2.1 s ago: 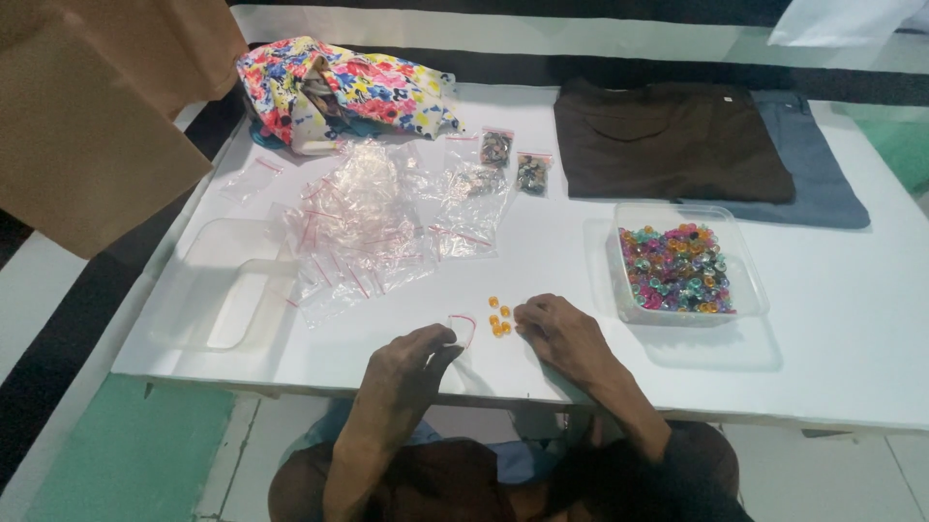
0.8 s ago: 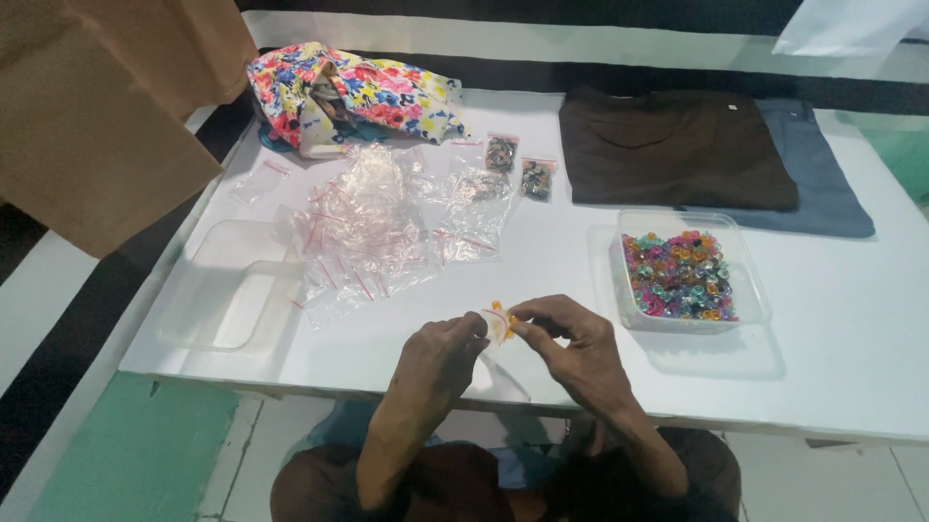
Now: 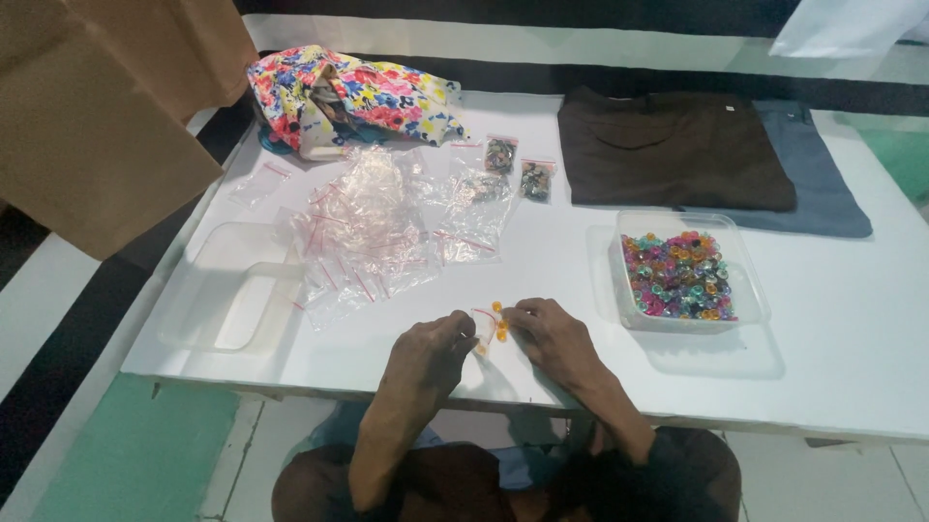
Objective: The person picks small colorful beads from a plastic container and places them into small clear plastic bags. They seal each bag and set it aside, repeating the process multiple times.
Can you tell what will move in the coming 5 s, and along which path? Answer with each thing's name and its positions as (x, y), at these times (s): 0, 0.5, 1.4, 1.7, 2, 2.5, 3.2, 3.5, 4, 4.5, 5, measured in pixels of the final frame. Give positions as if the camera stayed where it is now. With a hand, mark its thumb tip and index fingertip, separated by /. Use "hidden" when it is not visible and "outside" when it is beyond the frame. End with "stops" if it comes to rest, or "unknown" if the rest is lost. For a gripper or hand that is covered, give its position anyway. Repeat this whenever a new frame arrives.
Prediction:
small clear zip bag: (482, 334) (491, 335) (479, 332) (478, 328) (482, 326) (483, 330) (473, 324) (481, 326) (494, 331) (494, 356) (484, 367)
orange beads: (499, 325) (502, 324) (498, 324) (497, 330) (491, 336) (487, 339) (470, 343) (478, 343) (492, 353) (494, 369) (483, 376)
left hand: (469, 341)/(465, 335) (479, 342)/(476, 334) (468, 334)/(461, 336) (466, 331)/(466, 329) (473, 328)/(475, 324) (481, 330)/(480, 322) (465, 328)/(465, 323) (475, 324)/(475, 324) (488, 340)/(487, 339) (492, 346)/(487, 337) (485, 354)/(483, 351)
right hand: (521, 337)/(506, 313) (521, 323)/(513, 307) (515, 327)/(498, 298) (512, 325)/(499, 313) (523, 314)/(518, 306) (492, 315)/(484, 301) (506, 334)/(499, 321) (497, 319)/(486, 310) (493, 345)/(506, 298) (515, 345)/(502, 327) (507, 350)/(494, 341)

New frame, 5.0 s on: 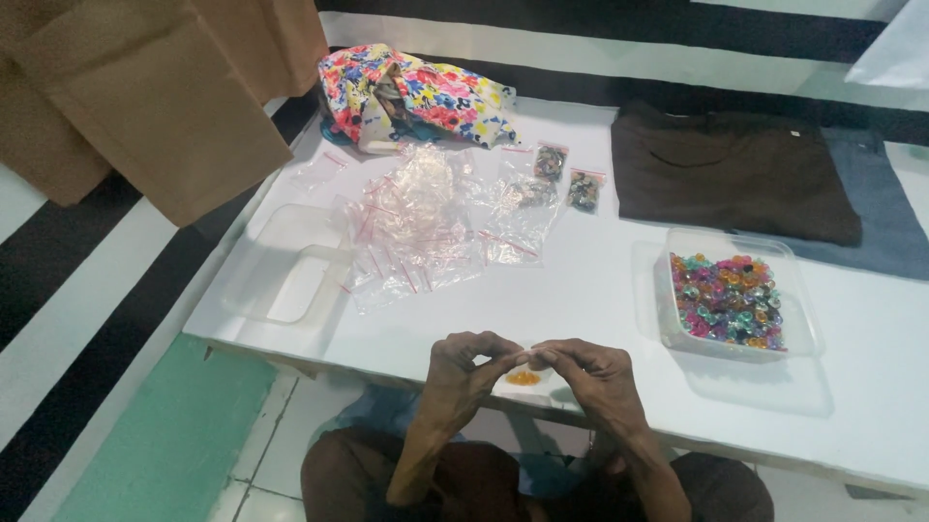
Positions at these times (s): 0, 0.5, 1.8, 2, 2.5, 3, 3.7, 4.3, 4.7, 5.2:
small clear zip bag: (524, 370) (510, 378) (305, 240) (305, 241) (317, 251) (316, 251) (319, 254) (322, 259) (326, 263) (318, 261)
orange beads: (523, 378) (509, 388) (317, 242) (316, 245) (321, 255) (326, 260) (331, 261) (328, 265) stops
left hand: (527, 357)/(525, 355) (510, 359)/(508, 355) (290, 260)/(278, 243) (285, 259)/(281, 244) (300, 258)/(300, 240) (322, 266)/(330, 246) (321, 270)/(323, 265) (320, 274)/(327, 250) (321, 267)/(329, 247) (312, 273)/(325, 251)
right hand: (547, 356)/(535, 346) (525, 373)/(517, 339) (323, 244)/(326, 214) (327, 245)/(323, 222) (342, 255)/(336, 248) (340, 248)/(335, 248) (333, 247)/(332, 243) (314, 251)/(332, 257) (314, 258)/(343, 266) (309, 247)/(322, 250)

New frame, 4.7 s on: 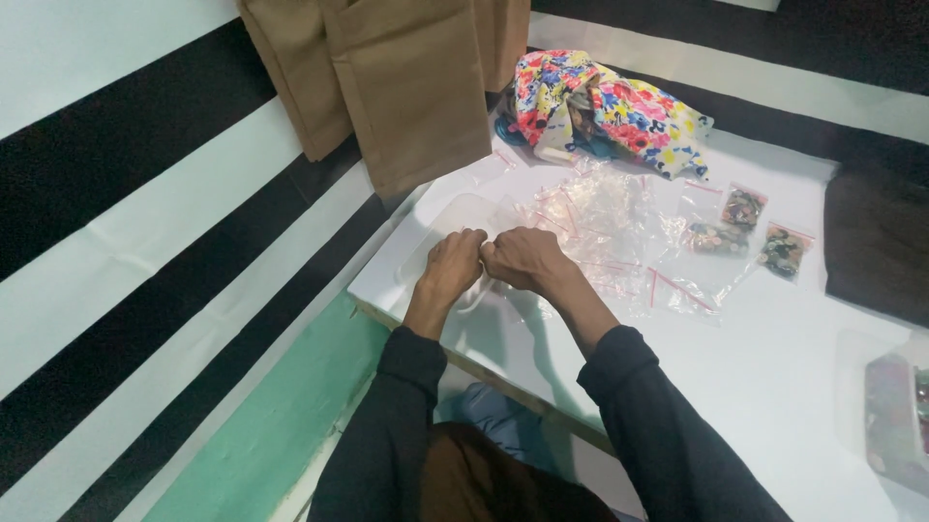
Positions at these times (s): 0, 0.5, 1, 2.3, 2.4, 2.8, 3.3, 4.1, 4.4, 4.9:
left hand: (474, 258)/(484, 241) (471, 263)/(486, 245) (542, 281)/(542, 272) outside outside outside outside outside outside outside
right hand: (483, 250)/(500, 264) (485, 239)/(487, 244) (576, 305)/(570, 295) outside/(908, 377) (928, 399)/(901, 379) outside outside outside outside outside

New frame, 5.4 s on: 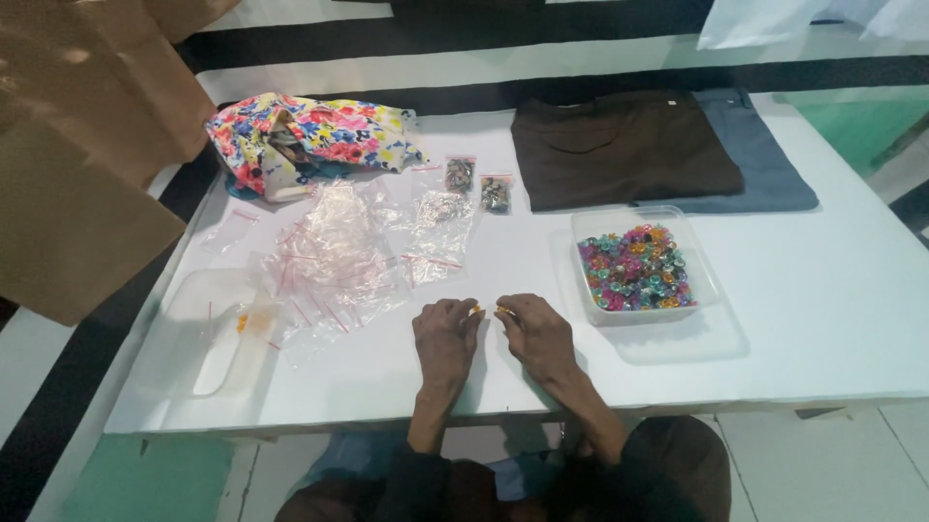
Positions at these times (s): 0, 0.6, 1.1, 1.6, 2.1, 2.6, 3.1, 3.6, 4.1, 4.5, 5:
left hand: (480, 314)/(475, 306) (480, 326)/(478, 317) (483, 326)/(475, 307) (596, 271)/(608, 249) (591, 266)/(598, 239) (586, 266)/(601, 240) (587, 262)/(601, 242) (601, 257)/(606, 243) (601, 254)/(605, 244) (601, 250)/(607, 245) (581, 247)/(586, 247)
right hand: (497, 312)/(499, 304) (487, 327)/(488, 309) (488, 329)/(490, 301) (621, 253)/(612, 246) (606, 265)/(599, 257) (626, 231)/(618, 234) (629, 246)/(616, 250) (617, 244)/(604, 252) (611, 245)/(613, 267) (612, 244)/(603, 248) (600, 241)/(589, 231)

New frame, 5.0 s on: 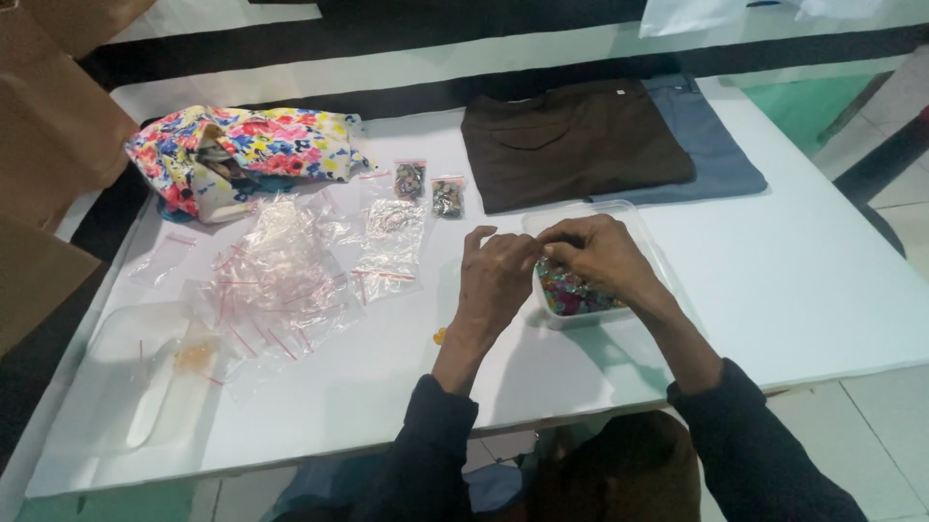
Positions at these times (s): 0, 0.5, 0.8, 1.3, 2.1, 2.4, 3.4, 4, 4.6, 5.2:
left hand: (531, 255)/(535, 254) (435, 351)/(434, 343) (434, 358)/(435, 349) (432, 359)/(428, 337) (436, 362)/(427, 330) (503, 316)/(508, 293) (555, 270)/(566, 256) (561, 263)/(569, 247) (564, 262)/(571, 252) (557, 256)/(562, 244)
right hand: (548, 248)/(537, 238) (455, 344)/(455, 325) (445, 358)/(446, 339) (448, 359)/(455, 324) (466, 354)/(469, 325) (558, 281)/(557, 272) (596, 244)/(584, 242) (579, 250)/(580, 240) (588, 246)/(581, 248) (563, 259)/(563, 257)

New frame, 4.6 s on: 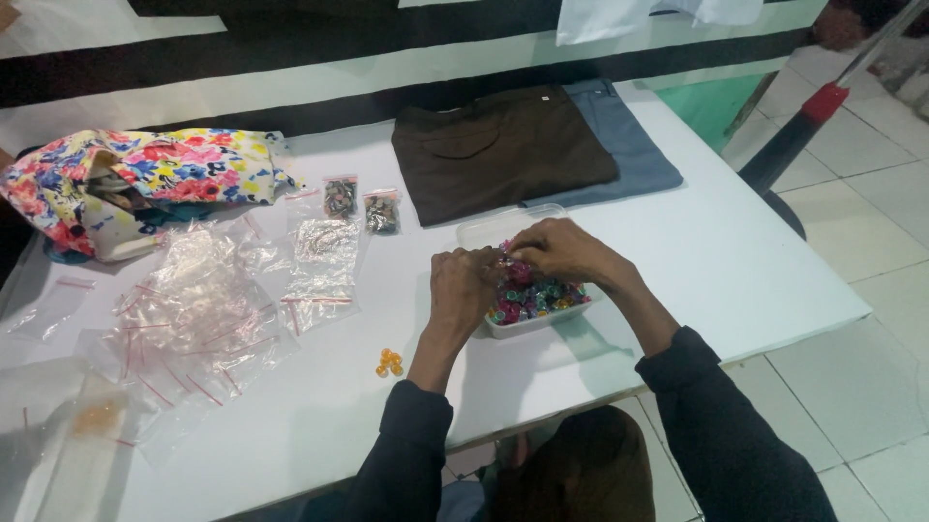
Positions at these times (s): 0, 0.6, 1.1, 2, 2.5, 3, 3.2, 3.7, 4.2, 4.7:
small clear zip bag: hidden hidden hidden hidden hidden hidden hidden hidden (210, 378) (237, 369)
left hand: (494, 272)/(501, 260) (486, 266)/(491, 254) (484, 270)/(488, 257) (492, 263)/(495, 258) (382, 391)/(371, 380) (375, 395)/(362, 374) (377, 399)/(361, 374) (372, 398)/(363, 376) (268, 391)/(228, 369) (239, 386)/(235, 379)
right hand: (515, 253)/(510, 256) (495, 267)/(495, 265) (496, 269)/(496, 267) (503, 258)/(501, 248) (418, 389)/(409, 374) (396, 390)/(392, 358) (398, 389)/(397, 354) (391, 387)/(388, 358) (314, 422)/(300, 406) (257, 379)/(281, 310)

